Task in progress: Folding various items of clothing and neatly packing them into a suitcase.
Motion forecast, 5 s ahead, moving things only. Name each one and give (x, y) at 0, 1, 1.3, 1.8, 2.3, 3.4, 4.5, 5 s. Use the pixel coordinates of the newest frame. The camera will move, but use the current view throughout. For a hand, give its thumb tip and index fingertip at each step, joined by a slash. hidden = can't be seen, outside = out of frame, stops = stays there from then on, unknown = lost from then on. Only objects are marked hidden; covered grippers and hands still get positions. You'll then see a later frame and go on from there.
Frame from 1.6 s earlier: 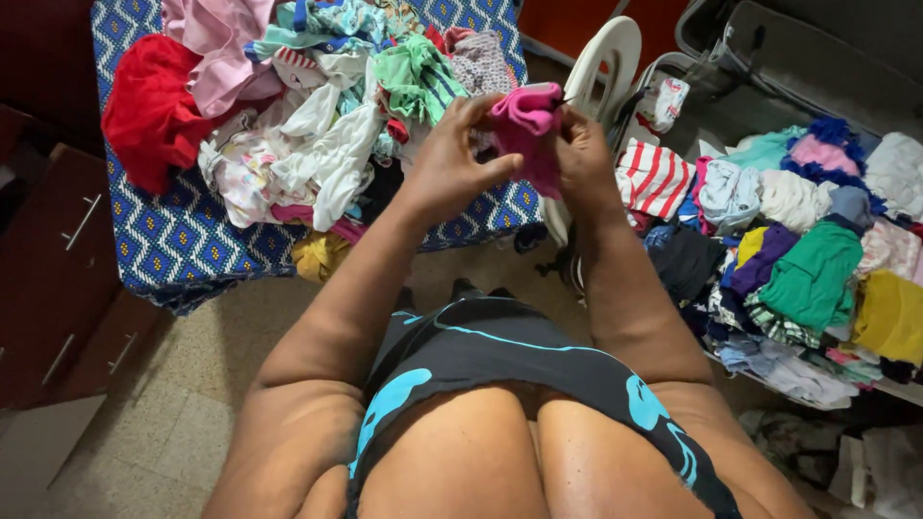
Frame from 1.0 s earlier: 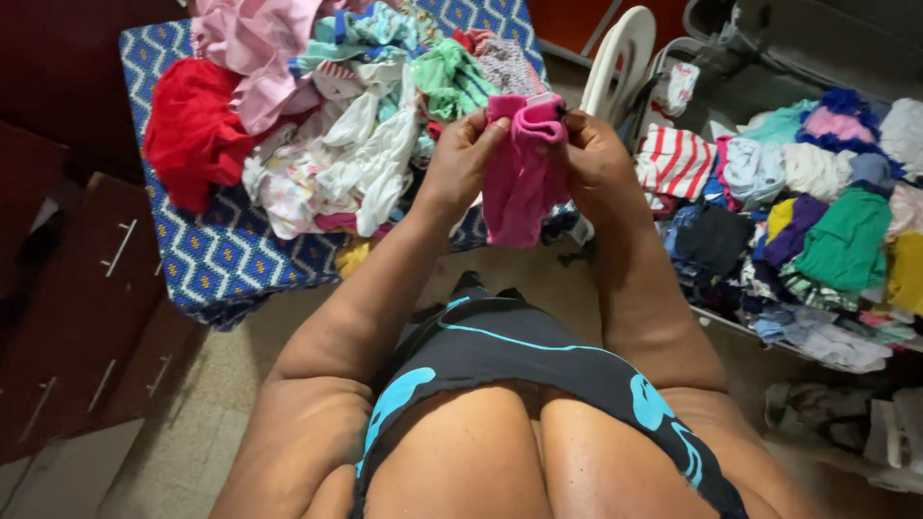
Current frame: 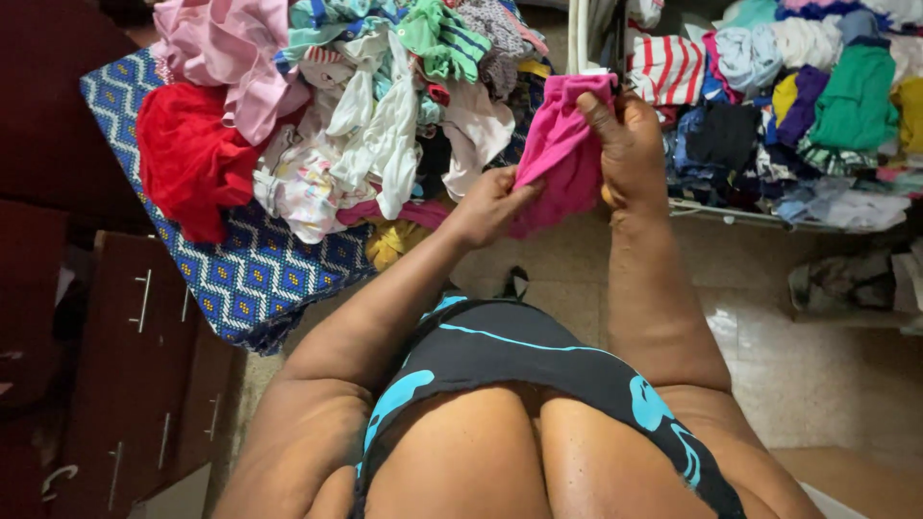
small bright pink garment: (562, 153) (714, 191) (737, 226) (750, 224) (757, 197) (701, 175) (669, 134) (682, 120)
left hand: (540, 192)/(553, 178) (702, 193)/(709, 170) (752, 222)/(750, 220) (760, 235)/(742, 185) (771, 220)/(762, 157) (690, 174)/(694, 169) (688, 171)/(684, 152) (681, 179)/(686, 150)
right hand: (587, 98)/(584, 92) (765, 221)/(777, 172) (786, 249)/(783, 220) (797, 244)/(789, 216) (780, 200)/(790, 175) (731, 173)/(733, 173) (677, 150)/(675, 150) (682, 125)/(669, 132)

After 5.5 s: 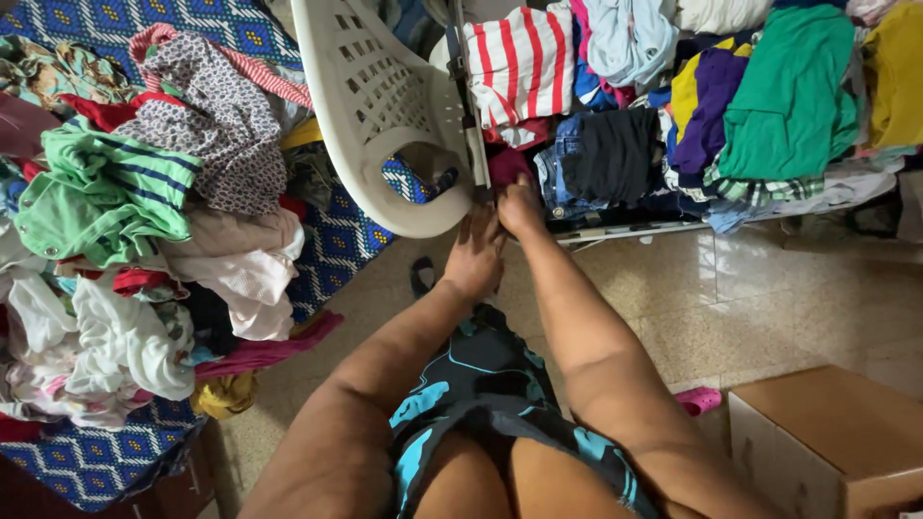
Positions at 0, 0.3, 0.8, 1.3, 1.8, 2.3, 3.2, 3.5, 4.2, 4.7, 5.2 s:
small bright pink garment: (509, 167) (509, 161) (474, 141) stops
leopard-print shorts: (213, 127) (213, 127) (213, 127) (213, 127) (213, 127) (213, 127) outside outside (31, 184) outside outside
left hand: (500, 266)/(504, 224) (497, 257)/(502, 223) (452, 269)/(443, 230) (289, 354)/(260, 331) (126, 407)/(90, 395) (41, 405)/(14, 381) outside outside outside outside outside
right hand: (503, 191)/(507, 190) (503, 192)/(498, 187) (476, 205)/(466, 199) (304, 289)/(296, 290) (182, 335)/(181, 335) (135, 225)/(136, 198) outside outside outside outside outside

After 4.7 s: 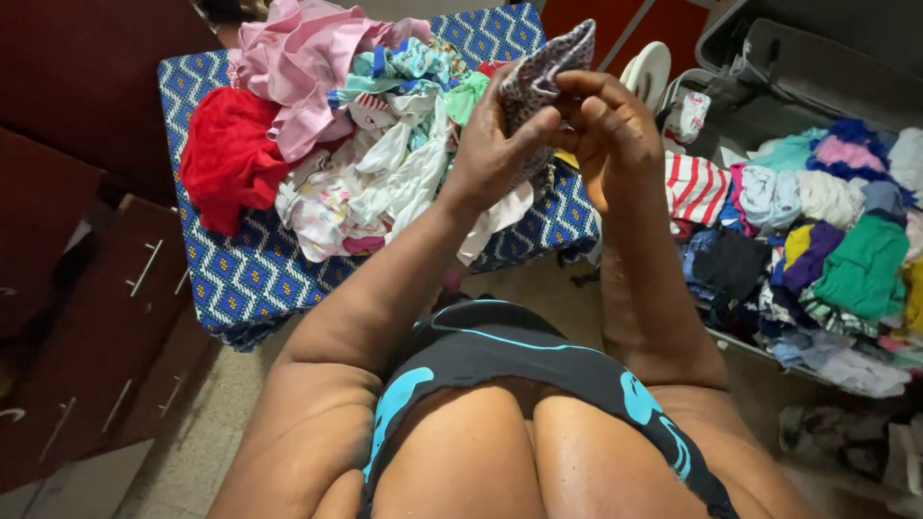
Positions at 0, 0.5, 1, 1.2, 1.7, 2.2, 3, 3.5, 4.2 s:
leopard-print shorts: (542, 84) (539, 160) (596, 232) (569, 293) (628, 316) (773, 365) (685, 357) (693, 324) (710, 285)
left hand: (542, 107)/(542, 67) (537, 141)/(553, 131) (564, 260)/(582, 249) (581, 294)/(598, 278) (620, 331)/(634, 303) (717, 379)/(703, 362) (683, 354)/(689, 324) (688, 322)/(686, 285) (671, 328)/(674, 306)
right hand: (598, 104)/(571, 83) (564, 145)/(590, 92) (649, 195)/(670, 167) (608, 251)/(621, 229) (658, 331)/(654, 302) (794, 377)/(804, 370) (707, 373)/(716, 369) (701, 338)/(706, 328) (705, 301)/(721, 291)

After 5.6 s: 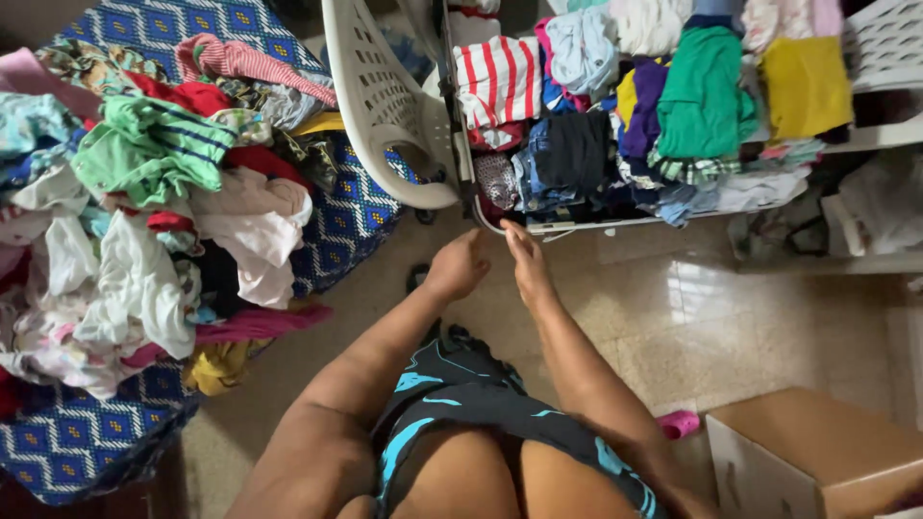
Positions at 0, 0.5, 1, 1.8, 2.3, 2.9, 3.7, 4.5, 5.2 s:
white long-sleeved garment: (141, 288) (141, 288) (141, 288) (141, 288) (141, 288) (51, 239) outside outside outside
left hand: (487, 264)/(486, 234) (422, 309)/(415, 281) (266, 363)/(253, 337) (40, 428)/(28, 411) outside outside outside outside outside
right hand: (512, 232)/(503, 222) (445, 281)/(435, 267) (276, 340)/(269, 331) (89, 376)/(94, 365) outside (72, 299)/(82, 272) outside outside outside

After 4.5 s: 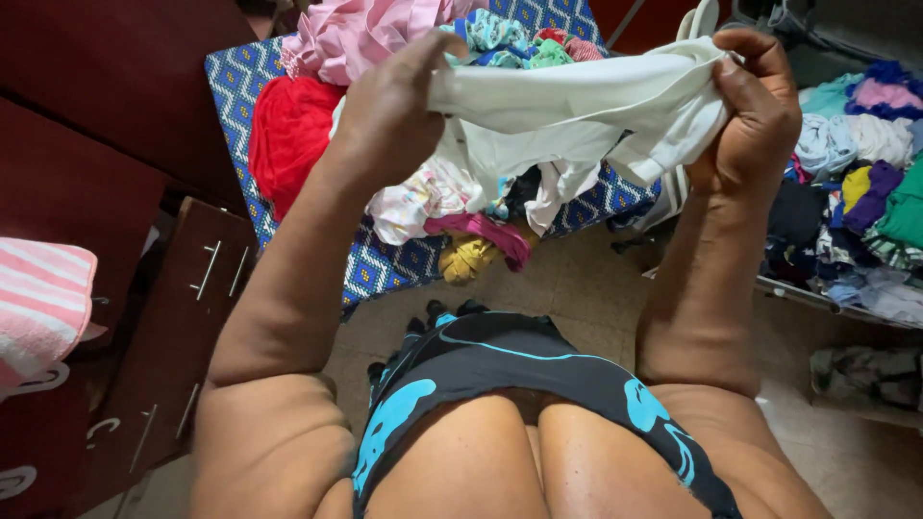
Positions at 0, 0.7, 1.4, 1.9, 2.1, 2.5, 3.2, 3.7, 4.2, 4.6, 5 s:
white long-sleeved garment: (577, 108) (574, 171) (580, 84) (521, 94) (535, 88) (532, 100) (501, 92) (477, 110) (505, 89) (479, 124) (489, 115)
left hand: (435, 113)/(456, 51) (539, 172)/(547, 83) (595, 52)/(593, 37) (539, 38)/(534, 42) (552, 42)/(553, 54) (514, 41)/(512, 53) (416, 8)/(440, 3) (470, 46)/(488, 26) (525, 103)/(512, 40) (458, 71)/(467, 77) (501, 113)/(491, 95)
right hand: (730, 64)/(731, 38) (610, 124)/(589, 83) (594, 134)/(567, 101) (624, 96)/(617, 93) (568, 116)/(557, 93) (606, 84)/(598, 78) (609, 38)/(607, 33) (507, 61)/(489, 57) (514, 95)/(505, 84) (482, 128)/(474, 111) (486, 118)/(472, 77)

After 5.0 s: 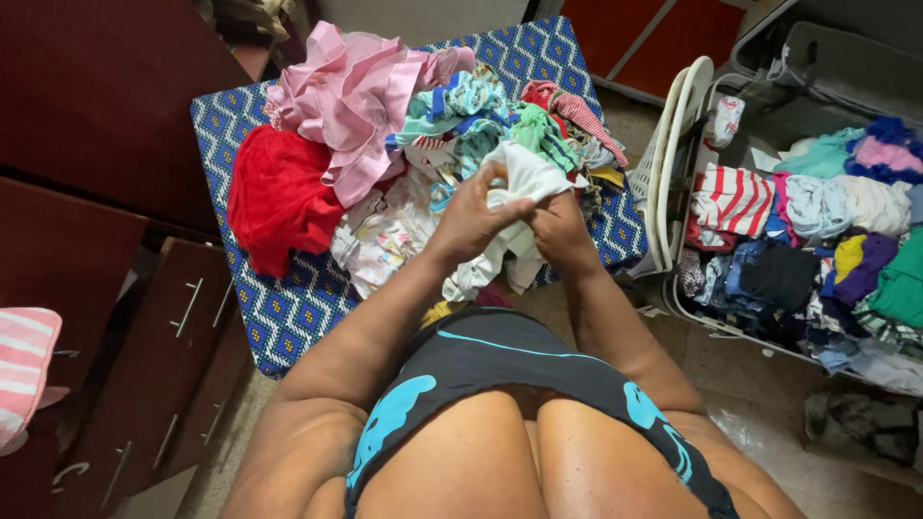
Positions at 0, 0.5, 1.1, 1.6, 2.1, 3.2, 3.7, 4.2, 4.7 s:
white long-sleeved garment: (516, 195) (513, 212) (519, 216) (511, 219) (517, 214) (545, 121) (519, 166) (497, 183) (501, 187)
left hand: (529, 202)/(520, 183) (520, 207)/(526, 189) (513, 222)/(508, 195) (494, 203)/(509, 195) (509, 193)/(524, 186) (412, 120)/(431, 94) (500, 139)/(523, 127) (488, 136)/(520, 122) (495, 166)/(490, 130)
right hand: (515, 207)/(502, 169) (522, 199)/(533, 160) (548, 197)/(543, 178) (528, 198)/(530, 189) (547, 179)/(537, 160) (773, 89)/(776, 61) (606, 144)/(618, 118) (516, 189)/(524, 163) (558, 161)/(552, 161)

